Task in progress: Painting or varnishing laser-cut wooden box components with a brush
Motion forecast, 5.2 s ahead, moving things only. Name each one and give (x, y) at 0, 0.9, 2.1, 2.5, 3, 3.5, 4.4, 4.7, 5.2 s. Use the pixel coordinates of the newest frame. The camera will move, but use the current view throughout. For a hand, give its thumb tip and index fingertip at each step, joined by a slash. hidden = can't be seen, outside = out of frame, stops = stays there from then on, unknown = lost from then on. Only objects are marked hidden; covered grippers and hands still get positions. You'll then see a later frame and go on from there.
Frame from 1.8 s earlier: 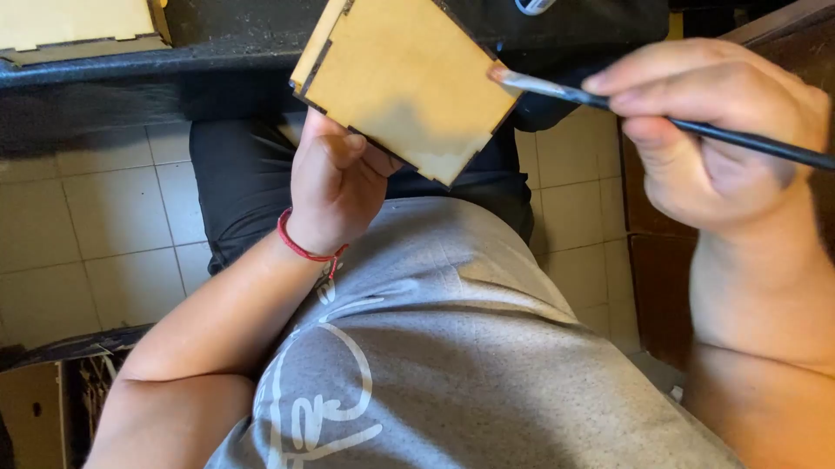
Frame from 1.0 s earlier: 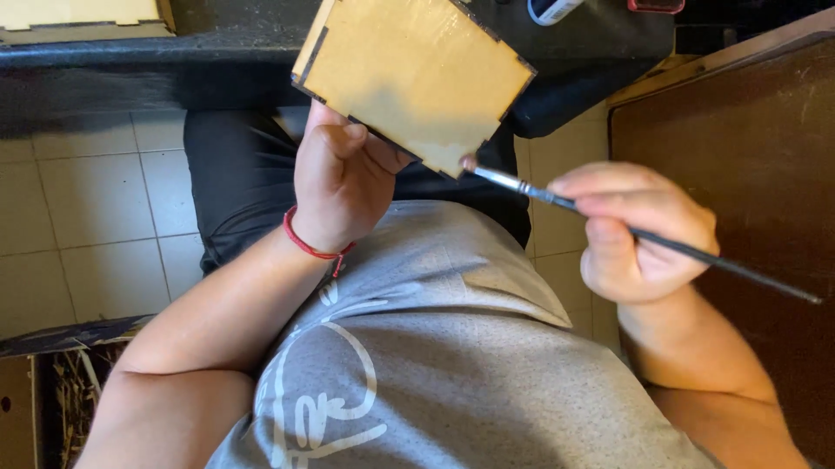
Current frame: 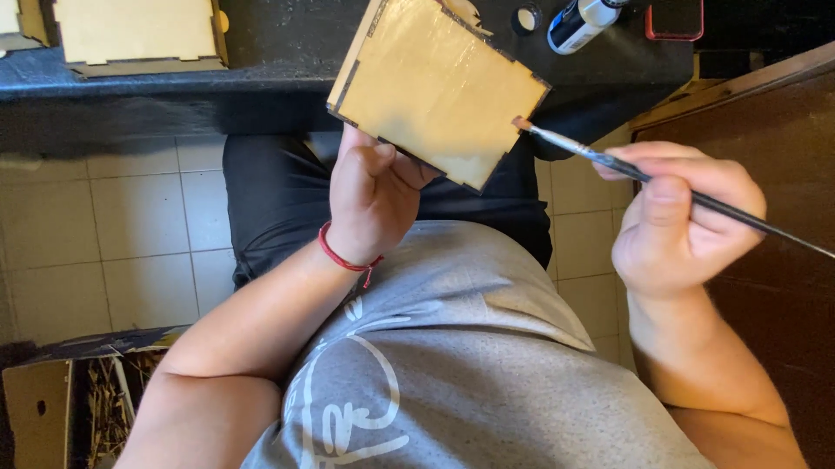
long black-handled paintbrush: (678, 191) (629, 211) (638, 214) (668, 201) (681, 238) (736, 114) (643, 198) (622, 175) (649, 108)
plain laser-cut wooden box: (437, 91) (441, 87) (465, 111) (460, 105) (457, 101) (455, 103) (463, 97) (462, 94) (457, 99)
left hand: (389, 156)/(391, 84) (405, 159)/(392, 68) (421, 153)/(429, 102) (418, 144)/(420, 67) (410, 158)/(408, 68) (416, 169)/(411, 83) (430, 164)/(416, 89) stops
right hand: (666, 178)/(645, 164) (616, 202)/(599, 184) (595, 217)/(575, 205) (661, 214)/(632, 192) (626, 222)/(625, 226) (713, 107)/(721, 104) (569, 174)/(572, 182) (566, 165)/(572, 159) (604, 85)/(620, 83)

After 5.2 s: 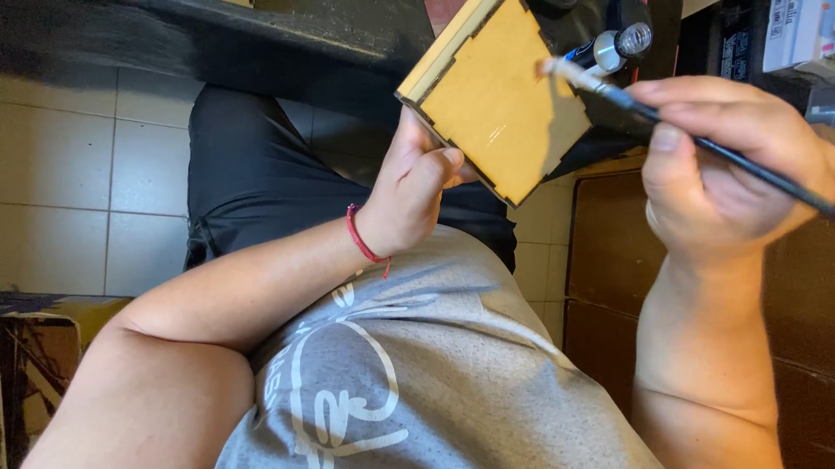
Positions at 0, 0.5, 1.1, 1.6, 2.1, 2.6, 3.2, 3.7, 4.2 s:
long black-handled paintbrush: (694, 139) (633, 249) (607, 275) (690, 265) (720, 250) (658, 313) (753, 235) (685, 264) (638, 235)
plain laser-cut wooden box: (496, 99) (498, 98) (497, 99) (496, 108) (490, 107) (494, 106) (505, 114) (522, 110) (509, 101)
left hand: (456, 155)/(461, 83) (456, 159)/(460, 81) (452, 153)/(451, 78) (440, 158)/(453, 77) (439, 145)/(443, 72) (438, 142)/(449, 73) (452, 161)/(452, 78) (468, 176)/(478, 87) (469, 158)/(473, 79)
right hand: (662, 111)/(670, 114) (574, 206)/(577, 207) (556, 265)/(562, 249) (644, 231)/(675, 236) (692, 229)/(700, 224) (607, 301)/(624, 296) (738, 219)/(750, 217) (617, 246)/(630, 232) (598, 201)/(597, 196)

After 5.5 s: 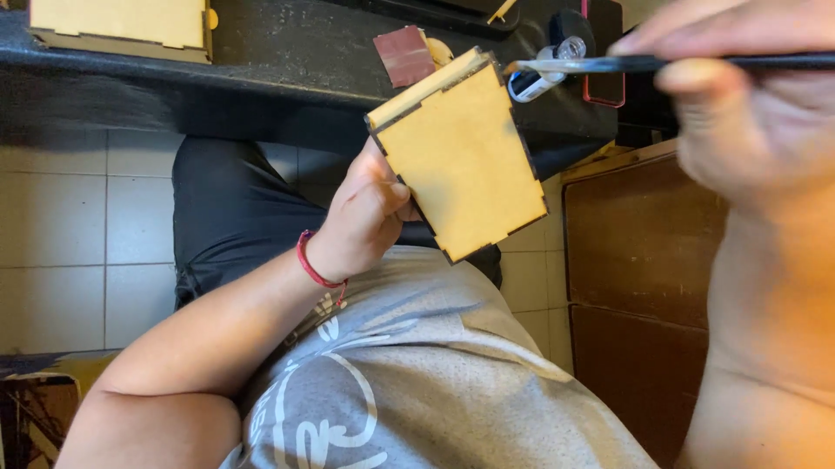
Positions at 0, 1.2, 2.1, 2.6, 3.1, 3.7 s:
long black-handled paintbrush: (698, 63) (623, 160) (682, 174) (603, 187) (518, 201) (493, 297)
plain laser-cut wooden box: (457, 156) (449, 128) (431, 106) (318, 124) (300, 151) (304, 125)
left hand: (406, 191)/(426, 123) (427, 181)/(423, 117) (374, 168)/(371, 80) (264, 113)/(324, 106) (242, 108)/(301, 85) (246, 100)/(297, 80)
right hand: (685, 65)/(679, 45) (601, 133)/(596, 149) (722, 197)/(702, 172) unknown

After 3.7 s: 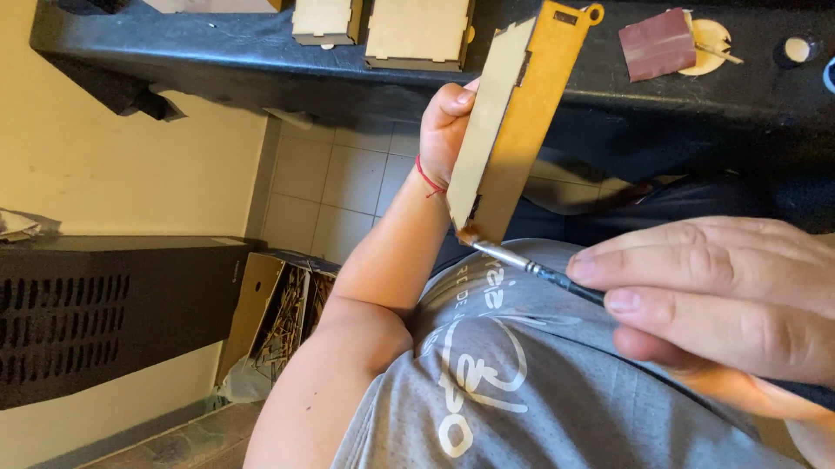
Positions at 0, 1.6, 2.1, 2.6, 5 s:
long black-handled paintbrush: (652, 317) (834, 46) (802, 59) hidden (806, 182)
plain laser-cut wooden box: (519, 120) hidden hidden hidden (440, 36)
right hand: (634, 320)/(638, 291) outside outside/(821, 44) outside outside/(826, 170)

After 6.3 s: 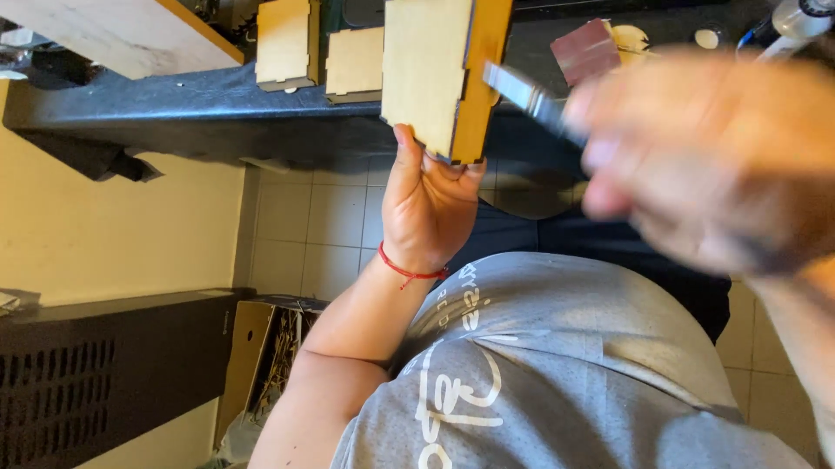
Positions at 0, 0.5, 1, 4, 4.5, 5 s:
long black-handled paintbrush: (652, 189) hidden hidden outside outside outside
plain laser-cut wooden box: (444, 72) (499, 119) (484, 85) (469, 57) stops
laser-cut wooden box with engraved scoreboard lid: (287, 44) (287, 44) (287, 44) hidden hidden (413, 49)
left hand: (400, 133)/(432, 93) (469, 145)/(474, 150) (475, 112)/(466, 133) unknown

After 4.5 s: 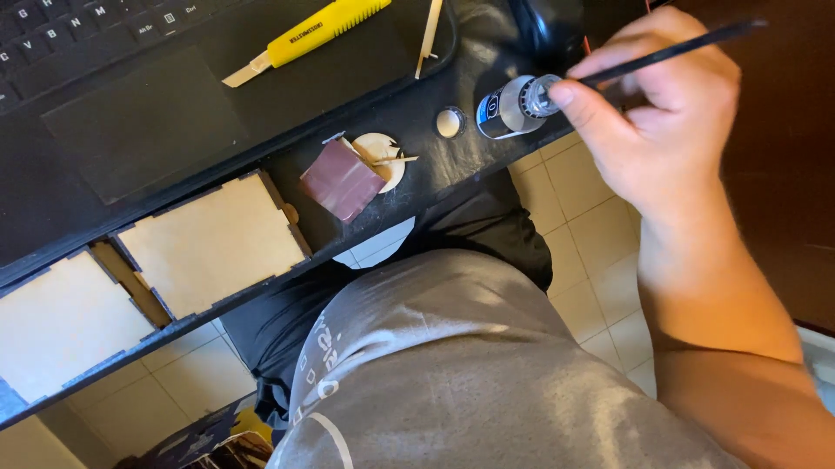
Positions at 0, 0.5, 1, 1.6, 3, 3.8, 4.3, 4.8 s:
long black-handled paintbrush: (633, 65) (731, 46) (719, 28) (705, 25) outside outside outside outside
laser-cut wooden box with engraved scoreboard lid: hidden (122, 344) (418, 223) (451, 217) (361, 461) outside outside outside
right hand: (552, 77)/(576, 75) (690, 31)/(719, 30) outside/(753, 17) outside/(758, 3) outside outside outside outside/(615, 451)

